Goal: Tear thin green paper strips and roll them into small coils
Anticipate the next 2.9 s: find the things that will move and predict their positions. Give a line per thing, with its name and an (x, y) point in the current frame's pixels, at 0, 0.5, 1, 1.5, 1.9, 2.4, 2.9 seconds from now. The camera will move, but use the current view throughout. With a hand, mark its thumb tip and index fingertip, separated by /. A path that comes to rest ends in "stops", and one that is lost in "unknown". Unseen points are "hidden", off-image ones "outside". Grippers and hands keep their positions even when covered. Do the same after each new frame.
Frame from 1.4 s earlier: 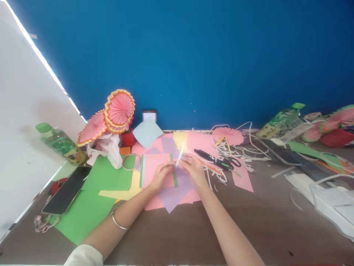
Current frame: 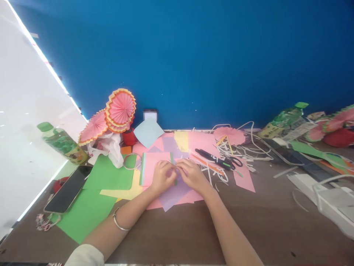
pale blue paper strip: (175, 165) (175, 165) (175, 165) (174, 166) (172, 166) (172, 166) (167, 162)
thin white tape backing strip: hidden hidden hidden (184, 159) (191, 155) (211, 179) hidden
left hand: (174, 171)/(176, 170) (174, 170)/(176, 171) (172, 170)/(175, 170) (169, 169)/(170, 173) (165, 165)/(165, 171) (164, 168)/(163, 171) (159, 164)/(159, 166)
right hand: (180, 167)/(175, 171) (178, 168)/(174, 170) (180, 166)/(177, 168) (188, 161)/(185, 161) (196, 157)/(193, 158) (207, 155)/(204, 156) (194, 157)/(192, 155)

